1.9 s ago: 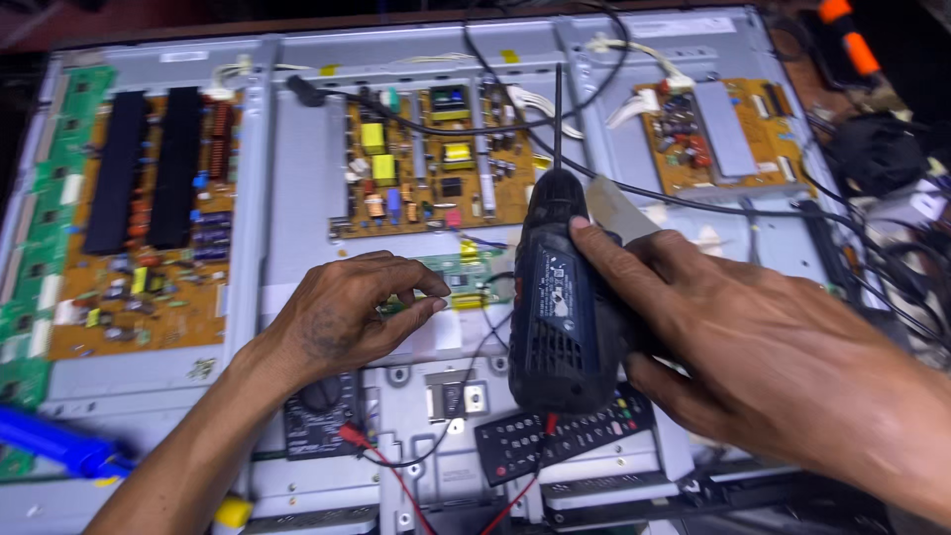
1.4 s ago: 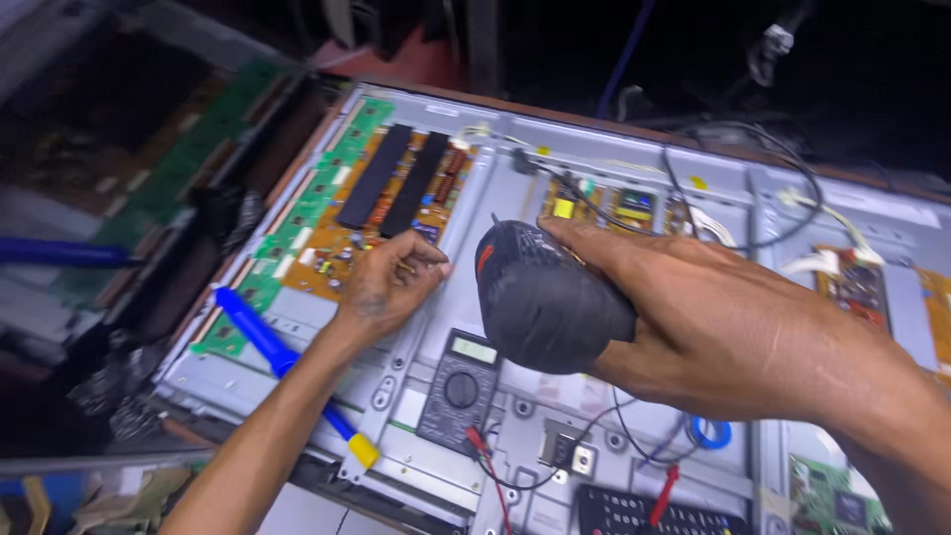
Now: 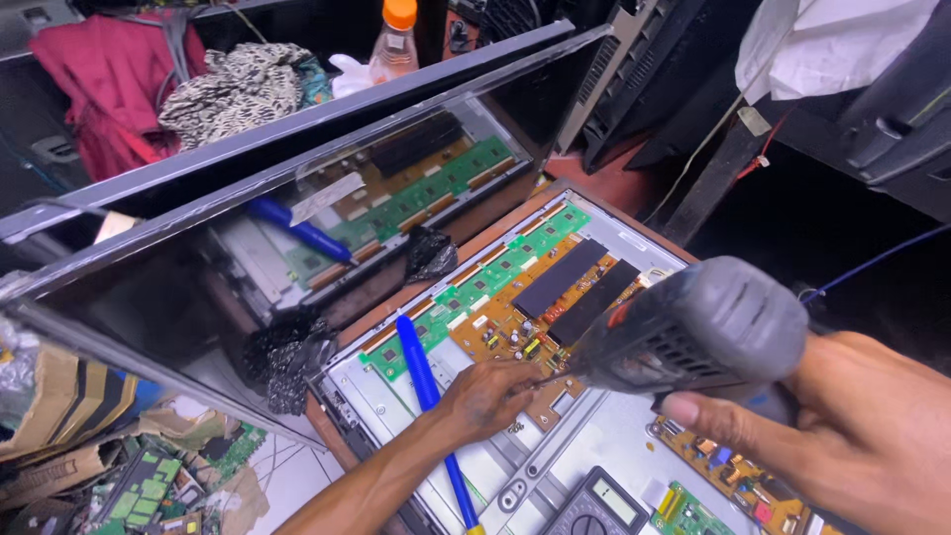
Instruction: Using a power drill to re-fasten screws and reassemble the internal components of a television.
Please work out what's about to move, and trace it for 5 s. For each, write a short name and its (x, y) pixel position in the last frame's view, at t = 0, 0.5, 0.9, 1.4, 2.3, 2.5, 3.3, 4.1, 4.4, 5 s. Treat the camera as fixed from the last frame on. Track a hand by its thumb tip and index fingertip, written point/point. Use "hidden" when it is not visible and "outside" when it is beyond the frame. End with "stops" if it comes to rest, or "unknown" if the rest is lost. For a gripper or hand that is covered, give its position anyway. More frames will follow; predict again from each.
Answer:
dark gray cordless power drill: (706, 334) (749, 300) (732, 298) (761, 326) (692, 323) (675, 316) (669, 309) (662, 308) (663, 305) (666, 326)
left hand: (529, 400)/(543, 390) (556, 411)/(550, 409) (541, 406)/(553, 387) (557, 423)/(566, 408) (517, 423)/(550, 422) (515, 422)/(550, 416) (517, 425)/(545, 429) (517, 398)/(533, 393) (511, 439)/(521, 423) (517, 437)/(522, 435)
right hand: (675, 420)/(674, 411) (744, 385)/(812, 415) (720, 398)/(730, 385) (747, 416)/(741, 383) (671, 389)/(658, 367) (657, 379)/(659, 348) (656, 368)/(618, 364) (650, 371)/(616, 367) (648, 364)/(617, 369) (663, 394)/(619, 384)

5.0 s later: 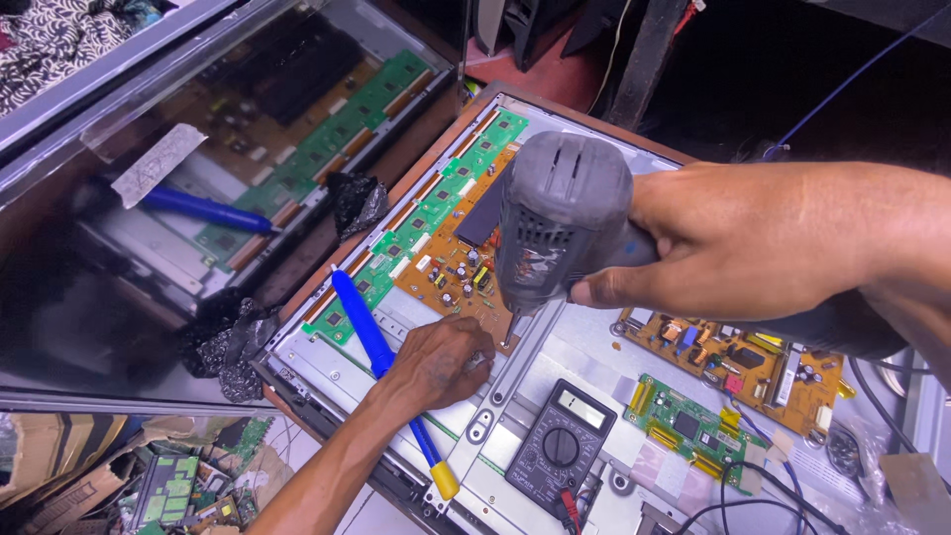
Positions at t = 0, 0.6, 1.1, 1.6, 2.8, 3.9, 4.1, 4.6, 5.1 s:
dark gray cordless power drill: (574, 226) (611, 159) (526, 170) (531, 163) (525, 223) (513, 148) (514, 165) (525, 161) (511, 149)
small silver screw: hidden hidden (466, 320) (469, 318) hidden hidden (447, 295) (445, 294) (440, 290)
left hand: (483, 370)/(488, 367) (465, 338)/(477, 336) (463, 332)/(468, 327) (475, 332)/(459, 339) (466, 320)/(460, 322) (454, 306)/(449, 296) stops
right hand: (577, 305)/(537, 302) (586, 263)/(579, 254) (524, 264)/(551, 254) (532, 255)/(527, 248) (531, 315)/(554, 253) (508, 247)/(515, 191) (504, 259)/(502, 209) (521, 249)/(519, 213) (513, 238)/(510, 214)

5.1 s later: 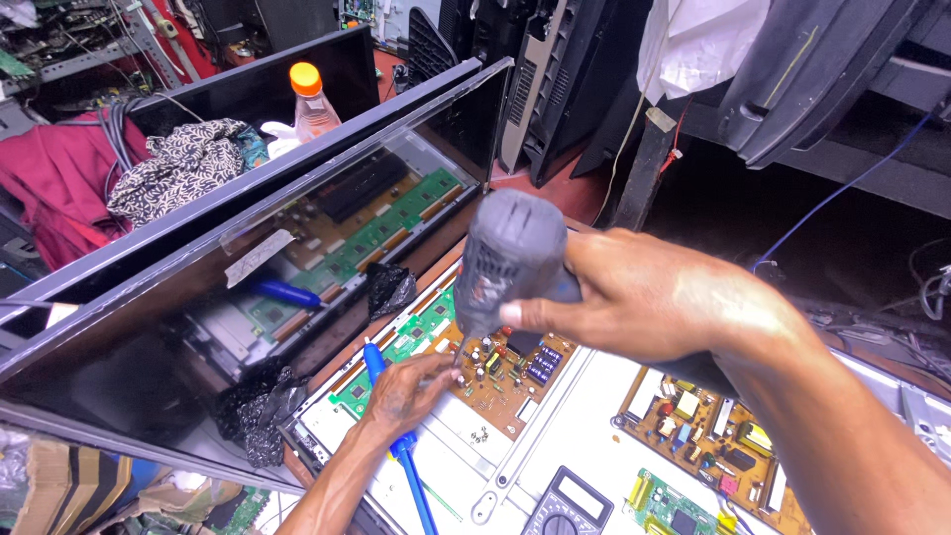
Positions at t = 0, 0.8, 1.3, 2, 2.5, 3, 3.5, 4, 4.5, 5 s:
dark gray cordless power drill: (516, 265) (447, 246) (439, 243) (440, 248) (492, 270) (586, 324) (665, 350) (688, 361) (700, 320) (692, 296)
small silver screw: (453, 370) (433, 365) (434, 366) (436, 370) hidden hidden hidden hidden hidden hidden
left hand: (460, 382)/(461, 371) (419, 379)/(435, 368) (419, 384)/(436, 364) (422, 386)/(442, 367) (421, 391)/(432, 354) (480, 439)/(485, 421) (473, 432)/(478, 436) (479, 431)/(487, 428) (541, 383)/(540, 372) (550, 375)/(558, 364)
right hand: (514, 328)/(514, 310) (414, 281)/(463, 285) (416, 271)/(455, 279) (419, 289)/(438, 289) (470, 315)/(493, 304) (576, 389)/(587, 356) (654, 419)/(655, 391) (675, 429)/(674, 417) (682, 382)/(665, 348) (679, 356)/(668, 332)

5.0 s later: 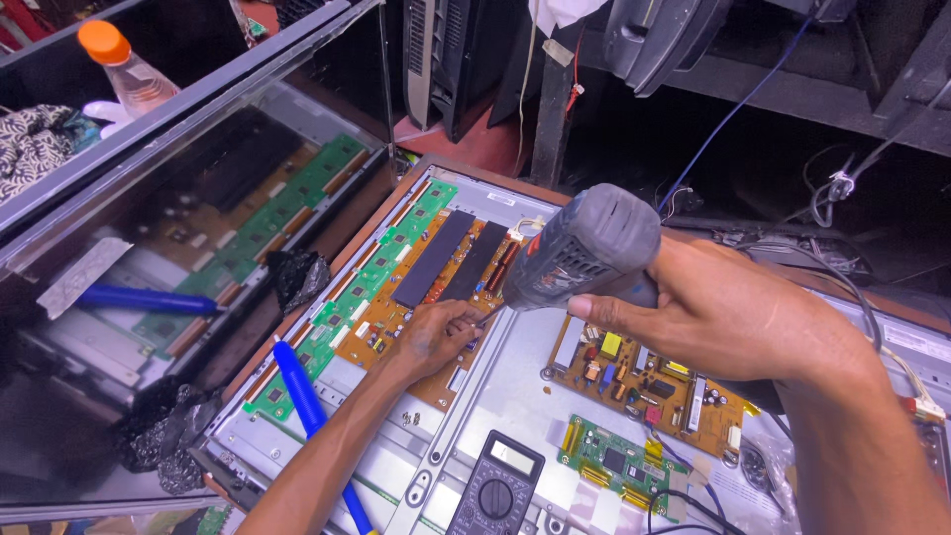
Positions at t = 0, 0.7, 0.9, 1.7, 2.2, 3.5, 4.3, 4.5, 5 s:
dark gray cordless power drill: (588, 250) (598, 235) (593, 228) (538, 166) (536, 163) (524, 182) (550, 264) (537, 257) (538, 224)
left hand: (481, 341)/(488, 329) (491, 331)/(493, 320) (492, 328)/(496, 315) (492, 308)/(494, 307) (491, 310)/(494, 304) (405, 396)/(428, 390) (423, 422)/(419, 423) (422, 401)/(419, 408) (466, 322)/(455, 303)
right hand: (578, 316)/(571, 290) (592, 302)/(595, 278) (584, 293)/(585, 272) (532, 216)/(536, 200) (531, 213)/(533, 205) (523, 235)/(528, 231) (543, 329)/(561, 296) (533, 324)/(562, 291) (530, 297)/(549, 259)

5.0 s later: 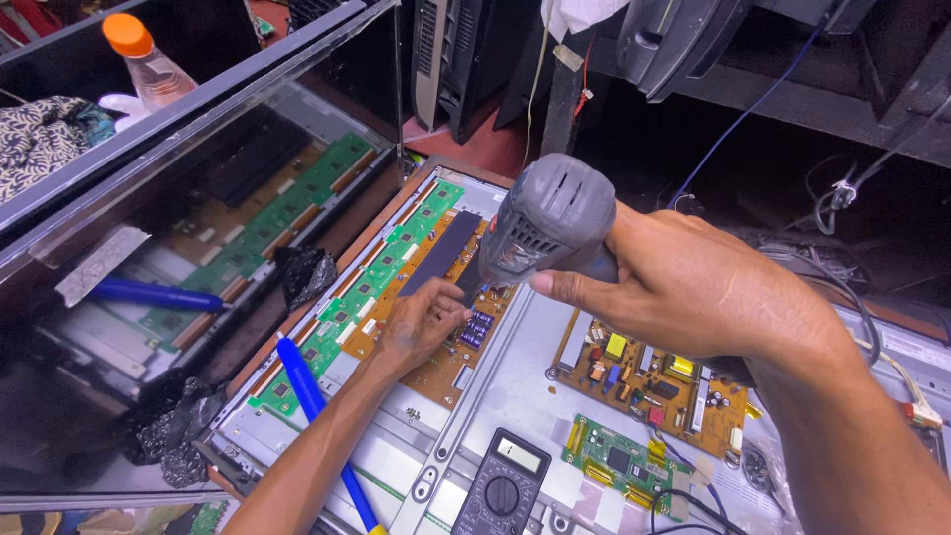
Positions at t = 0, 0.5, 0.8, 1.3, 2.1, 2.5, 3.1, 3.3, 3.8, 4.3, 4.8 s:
dark gray cordless power drill: (550, 223) (542, 209) (515, 191) (489, 186) (464, 173) (406, 127) (394, 138) (392, 138) (396, 135) (408, 129) (408, 136)
left hand: (471, 322)/(460, 303) (461, 323)/(458, 308) (446, 320)/(443, 308) (432, 324)/(445, 305) (435, 315)/(429, 328) (408, 303)/(411, 282) (391, 313)/(410, 274) stops
right hand: (541, 294)/(559, 258) (533, 278)/(539, 250) (504, 261)/(493, 235) (483, 255)/(475, 241) (460, 239)/(469, 227) (381, 182)/(430, 187) (374, 176)/(414, 178) (370, 176)/(411, 176) (383, 173)/(409, 174) (396, 164)/(426, 162) (392, 167)/(417, 165)

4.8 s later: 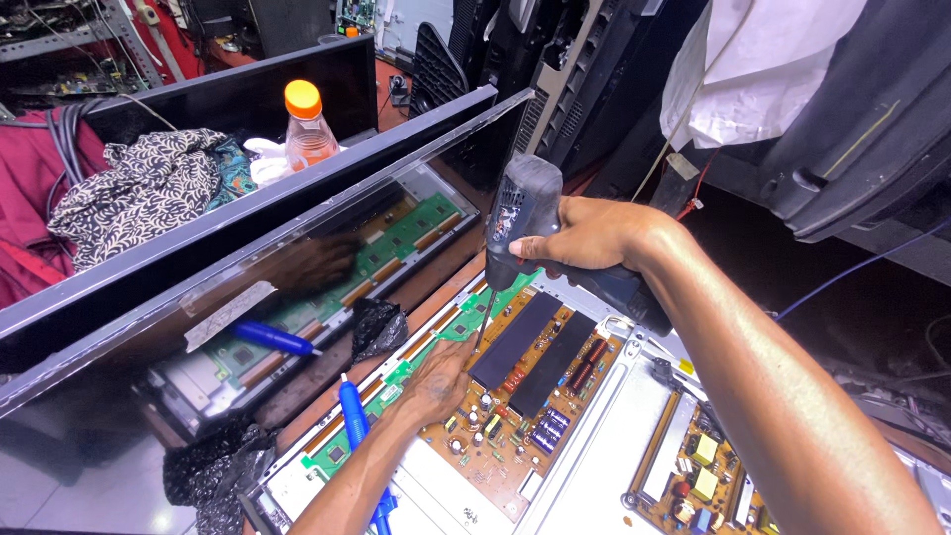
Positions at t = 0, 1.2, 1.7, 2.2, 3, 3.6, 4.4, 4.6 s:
dark gray cordless power drill: (526, 220) (574, 400) (624, 453) (683, 448) (796, 444) (768, 425) (782, 398) (782, 387)
left hand: (459, 383)/(477, 344) (465, 526)/(463, 496) (443, 505)/(469, 500) (474, 497)/(471, 504) (536, 424)/(537, 403) (537, 425)/(550, 411) (544, 435)/(555, 420) (555, 439)/(561, 421)
right hand: (505, 248)/(526, 248) (566, 470)/(608, 426) outside/(637, 435) (672, 534)/(699, 487) outside/(739, 471) (752, 523)/(740, 477) (778, 488)/(732, 433) (783, 480)/(742, 430)

